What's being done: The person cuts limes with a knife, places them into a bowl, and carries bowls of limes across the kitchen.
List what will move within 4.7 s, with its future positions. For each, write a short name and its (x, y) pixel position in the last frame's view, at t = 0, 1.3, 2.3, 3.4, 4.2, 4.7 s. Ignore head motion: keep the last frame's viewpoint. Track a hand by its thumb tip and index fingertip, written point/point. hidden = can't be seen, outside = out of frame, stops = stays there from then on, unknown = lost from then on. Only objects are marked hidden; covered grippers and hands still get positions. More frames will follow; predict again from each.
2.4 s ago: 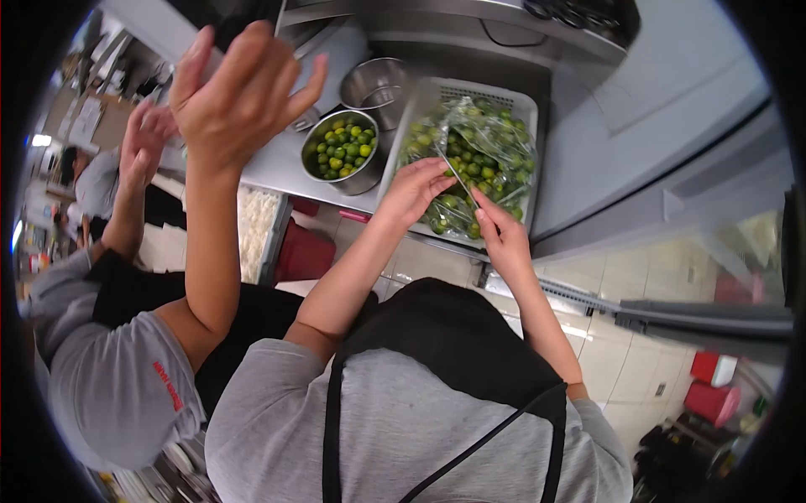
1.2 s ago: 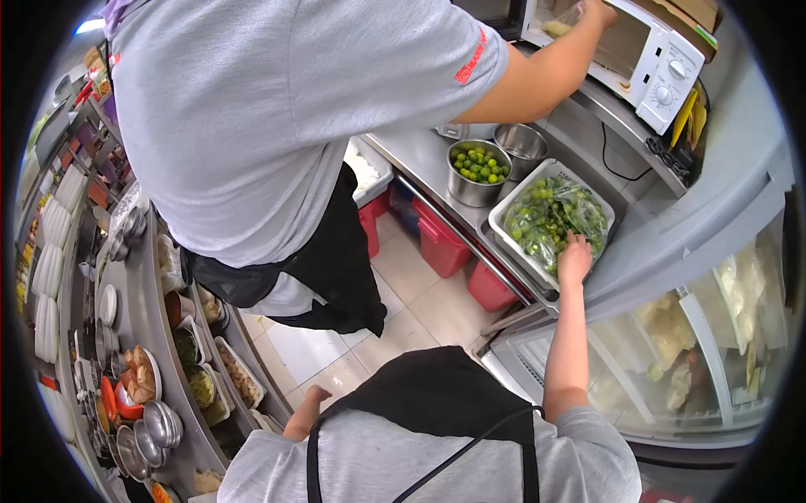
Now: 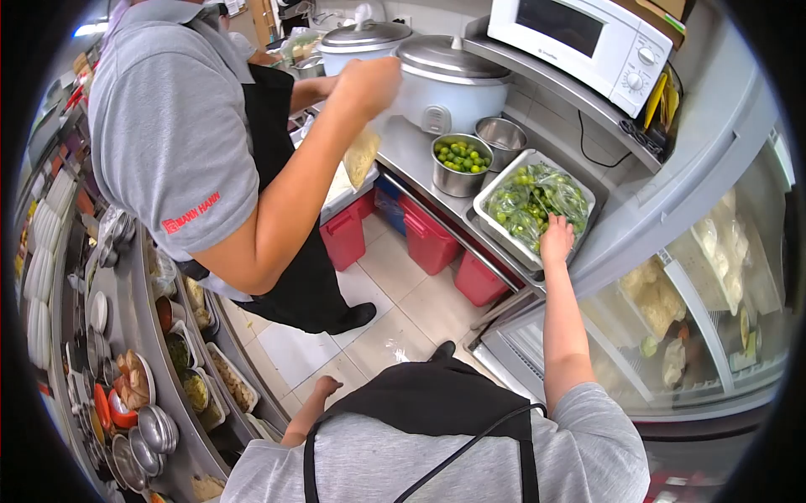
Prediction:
small kitchen knife: hidden (575, 206) (544, 197) (541, 189) (563, 215) (564, 216)
small green lime: hidden (544, 208) (542, 171) (539, 187) hidden hidden
gray plastic tub of rice: (340, 180) (340, 180) (340, 180) (340, 180) (324, 175) (322, 179)
left hand: (343, 384)/(335, 390) (543, 213)/(542, 206) (541, 173)/(544, 170) (538, 191)/(539, 185) (391, 179)/(388, 176) (385, 193)/(382, 195)
right hand: (553, 230)/(553, 215) (574, 222)/(580, 212) (545, 217)/(548, 208) (543, 206)/(547, 198) (556, 212)/(562, 206) (548, 207)/(556, 203)

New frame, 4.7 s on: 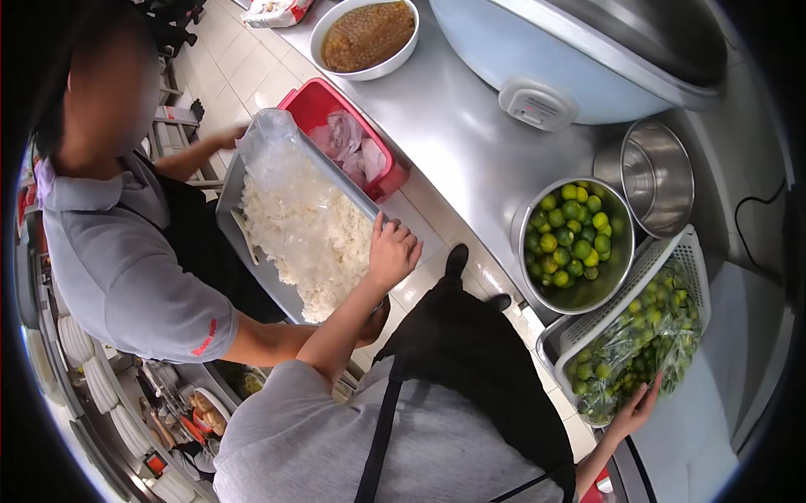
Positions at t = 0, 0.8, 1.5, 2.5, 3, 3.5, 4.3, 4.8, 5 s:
small kitchen knife: (662, 361) (660, 364) (685, 409) (657, 409) (650, 388) (593, 485) hidden hidden hidden
gray plastic tub of rice: (302, 226) (259, 196) (282, 178) stops
left hand: (420, 244)/(413, 244) (355, 203)/(350, 199) (602, 368)/(613, 363) (609, 424)/(626, 395) (454, 406)/(445, 394) (318, 362)/(312, 360) (263, 356)/(264, 358) (212, 295)/(214, 297) (172, 247)/(176, 248)
right hand: (646, 386)/(660, 373) (644, 388)/(659, 377) (663, 430)/(679, 425) (645, 422)/(667, 414) (651, 402)/(667, 392) (368, 374)/(363, 353) (67, 362)/(56, 354) (47, 279)/(42, 270) (87, 233)/(84, 220)

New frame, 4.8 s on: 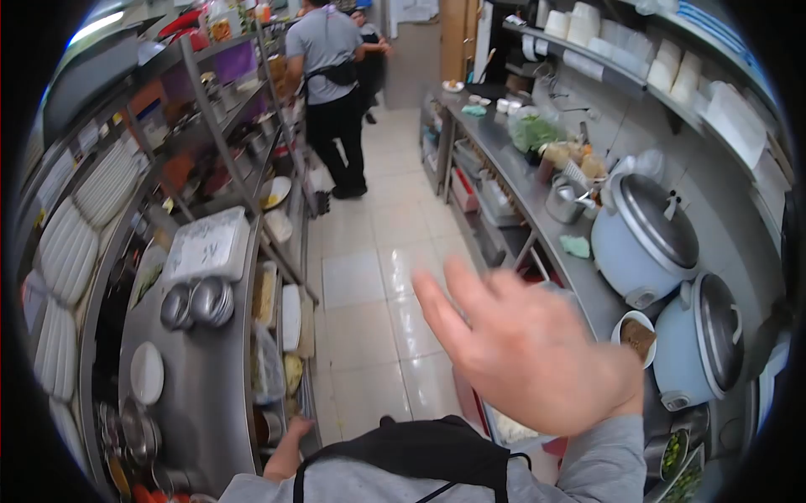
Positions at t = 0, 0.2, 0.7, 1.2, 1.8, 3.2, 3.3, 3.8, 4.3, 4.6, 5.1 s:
left hand: (313, 425)/(308, 425) (310, 349)/(307, 351) (319, 360)/(310, 364) (318, 282)/(312, 287) (301, 228)/(296, 234) (322, 128)/(318, 129) (327, 121)/(324, 122) (343, 104)/(338, 107) (327, 114)/(322, 118) (354, 86)/(351, 88) (349, 90)/(345, 93)
right hand: (479, 338)/(448, 288) (481, 334)/(472, 307) (463, 269)/(466, 258) (430, 238)/(431, 234) (447, 215)/(450, 213) (355, 122)/(358, 121) (363, 119)/(366, 119) (396, 127)/(400, 130) (388, 87)/(391, 88) (403, 95)/(407, 96) (406, 88)/(408, 88)

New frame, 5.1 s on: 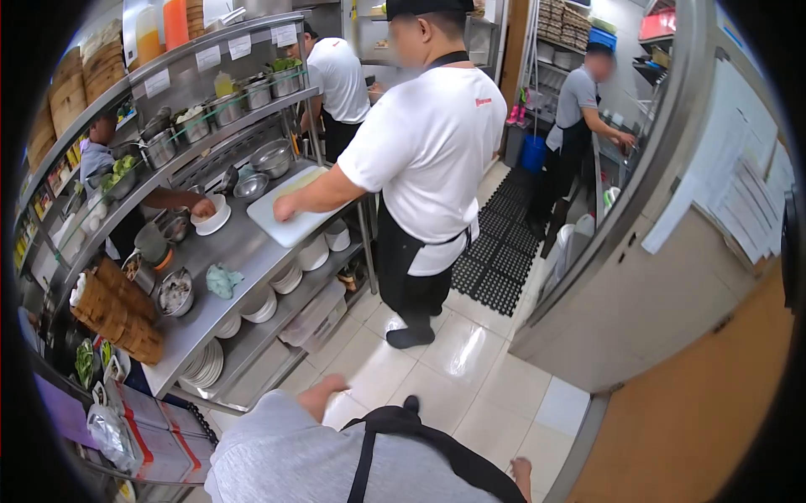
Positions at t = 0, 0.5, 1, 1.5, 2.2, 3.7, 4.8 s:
left hand: (351, 391)/(342, 386) (460, 311)/(456, 308) (477, 237)/(469, 239) (472, 192)/(464, 194) (449, 155)/(431, 166) (471, 113)/(457, 121) unknown
right hand: (508, 466)/(513, 463) (533, 368)/(537, 367) (530, 255)/(530, 251) (536, 222)/(537, 222) (547, 200)/(549, 201) (510, 146)/(511, 149) (508, 146)/(508, 148)

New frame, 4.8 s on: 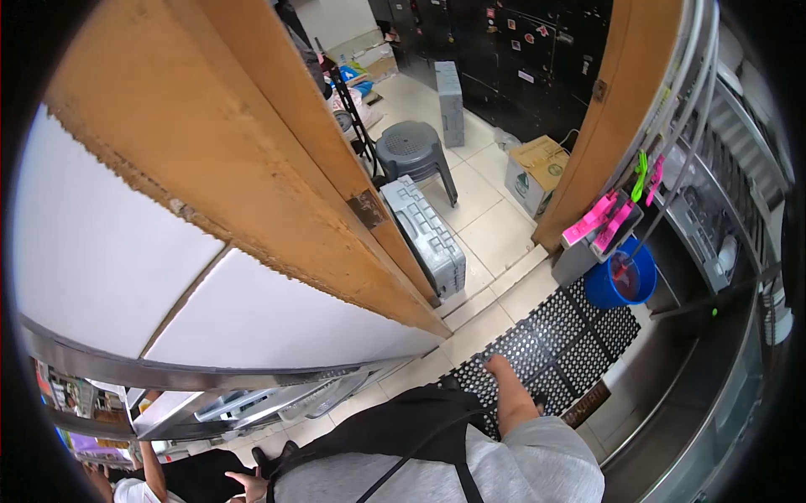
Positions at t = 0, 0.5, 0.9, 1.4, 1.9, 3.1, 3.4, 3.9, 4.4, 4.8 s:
right hand: (483, 367)/(487, 364) (472, 360)/(476, 356) (456, 340)/(465, 335) (410, 354)/(417, 346) (372, 429)/(374, 420) outside outside outside outside (353, 502)/(358, 498)

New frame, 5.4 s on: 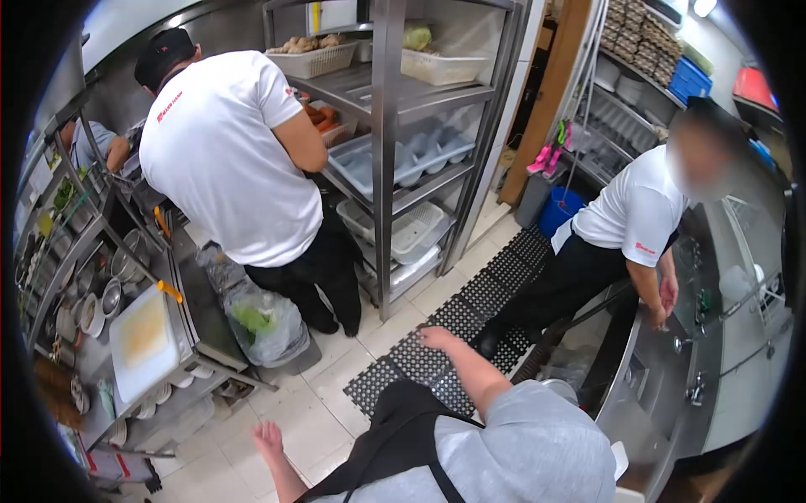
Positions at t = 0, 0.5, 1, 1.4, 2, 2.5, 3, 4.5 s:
left hand: (251, 428)/(262, 426) (222, 377)/(238, 372) (167, 463)/(176, 453) (143, 478)/(154, 462) (128, 483)/(137, 475) unknown
right hand: (421, 342)/(423, 338) (491, 365)/(497, 363) (404, 404)/(411, 403) (335, 427)/(341, 421) (266, 429)/(271, 427) (202, 436)/(204, 433) (207, 491)/(209, 485) outside

